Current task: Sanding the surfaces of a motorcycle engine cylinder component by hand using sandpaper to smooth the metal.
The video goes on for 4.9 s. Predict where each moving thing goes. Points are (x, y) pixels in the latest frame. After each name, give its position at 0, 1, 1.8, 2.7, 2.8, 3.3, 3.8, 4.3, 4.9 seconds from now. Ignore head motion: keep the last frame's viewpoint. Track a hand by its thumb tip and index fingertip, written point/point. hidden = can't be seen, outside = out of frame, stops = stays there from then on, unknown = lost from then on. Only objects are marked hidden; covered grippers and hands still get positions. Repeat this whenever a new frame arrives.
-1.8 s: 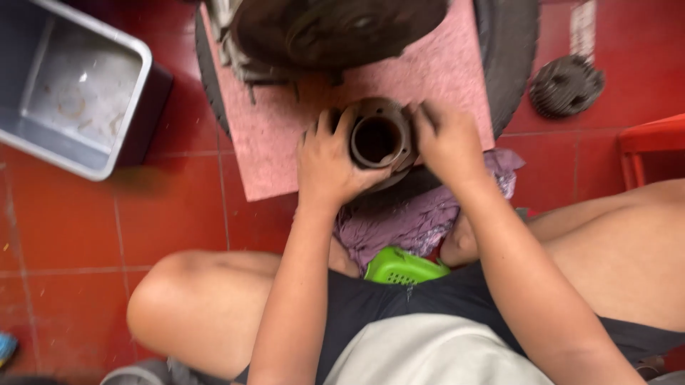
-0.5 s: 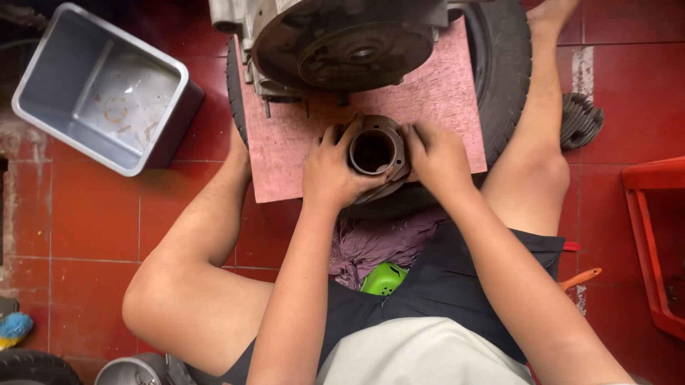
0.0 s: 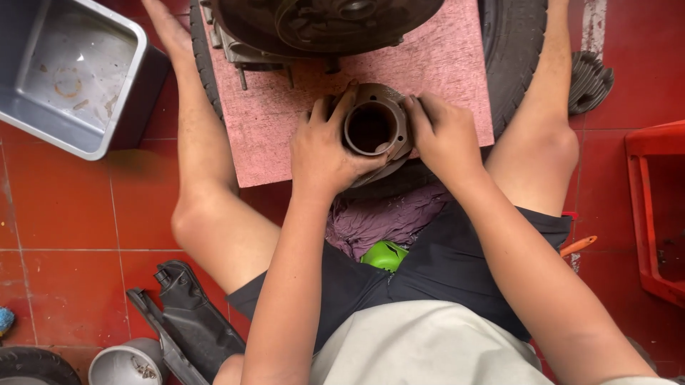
small dark piece of sandpaper: (407, 102) (411, 113) (400, 94) (403, 96) (393, 86) (393, 88) (399, 84) (403, 88) (407, 126)
right hand: (405, 99)/(416, 125) (413, 111)/(423, 132) (407, 91)/(419, 115) (408, 97)/(418, 119) (401, 82)/(412, 105) (401, 86)/(412, 104) (401, 85)/(416, 108) (403, 91)/(418, 114) (408, 120)/(419, 146)

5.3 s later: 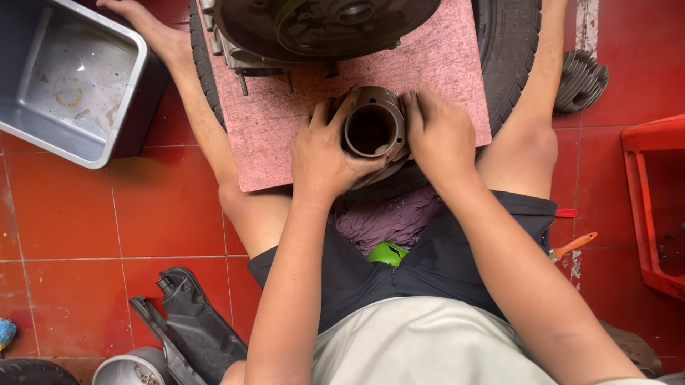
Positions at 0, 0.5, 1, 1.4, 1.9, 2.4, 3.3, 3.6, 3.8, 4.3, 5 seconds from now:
dark metal engine cylinder: (372, 132) (375, 133) (376, 134) (372, 133) (372, 135) (373, 133) (369, 135) (369, 137) (369, 137) (370, 136) (360, 123)
small dark piece of sandpaper: (405, 98) (404, 94) (406, 103) (396, 88) (396, 91) (394, 89) (399, 102) (405, 115) (404, 112) (404, 118) (387, 85)
left hand: (386, 156)/(356, 101) (391, 157)/(355, 100) (391, 160)/(359, 102) (390, 156)/(355, 103) (390, 157)/(355, 102) (390, 158)/(356, 102) (386, 157)/(354, 103) (384, 158)/(352, 102) (385, 157)/(353, 105) (387, 157)/(351, 108) (387, 137)/(333, 106)
right hand: (404, 98)/(416, 121) (408, 95)/(420, 119) (406, 103)/(419, 125) (400, 88)/(415, 110) (401, 89)/(413, 113) (398, 87)/(412, 110) (398, 101)/(414, 126) (403, 115)/(415, 141) (407, 109)/(417, 137) (408, 115)/(418, 144) (390, 83)/(404, 106)

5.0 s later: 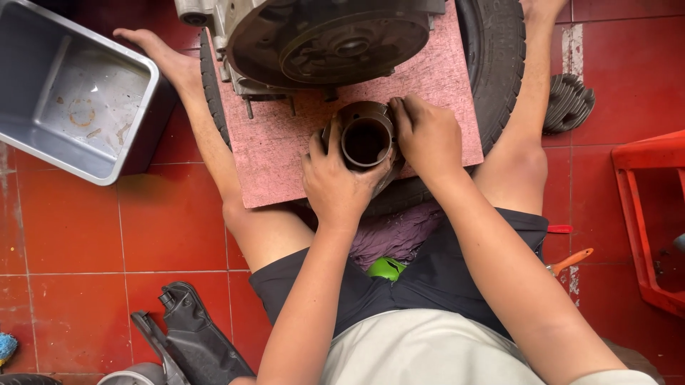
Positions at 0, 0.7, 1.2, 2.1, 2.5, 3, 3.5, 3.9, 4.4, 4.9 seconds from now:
small dark piece of sandpaper: (392, 107) (406, 142) (401, 140) (399, 126) (393, 101) (386, 114) (390, 122) (385, 101) (383, 101) (371, 103)
left hand: (392, 155)/(341, 126) (388, 182)/(347, 117) (389, 176)/(342, 118) (389, 173)/(337, 121) (389, 175)/(338, 123) (389, 164)/(326, 122) stops
right hand: (394, 106)/(408, 127) (409, 136)/(417, 161) (404, 131)/(412, 155) (401, 119)/(408, 145) (394, 100)/(403, 124) (386, 110)/(396, 132) (388, 117)/(398, 139) (383, 105)/(397, 124) (382, 103)/(396, 124) (377, 109)/(395, 118)

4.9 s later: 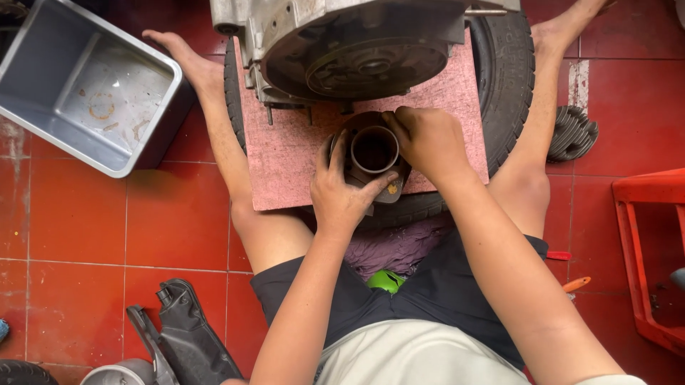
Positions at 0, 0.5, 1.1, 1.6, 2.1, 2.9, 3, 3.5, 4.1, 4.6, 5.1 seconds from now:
small dark piece of sandpaper: (385, 118) (384, 118) (399, 140) (397, 131) (401, 143) (396, 106) (390, 114) (398, 115) (405, 141) (405, 143) (416, 143)
left hand: (398, 177)/(345, 136) (396, 176)/(345, 135) (398, 173)/(345, 134) (396, 172)/(342, 134) (402, 188)/(346, 132) (399, 200)/(341, 134) (399, 200)/(340, 134) (400, 201)/(343, 133) (399, 200)/(342, 132) (400, 195)/(338, 130) (403, 156)/(369, 113)
right hand: (391, 124)/(408, 133) (389, 124)/(406, 137) (395, 142)/(409, 154) (393, 136)/(408, 149) (399, 142)/(410, 163) (395, 110)/(405, 133) (394, 110)/(407, 131) (399, 120)/(411, 139) (403, 144)/(410, 161) (409, 140)/(412, 163) (415, 146)/(418, 167)

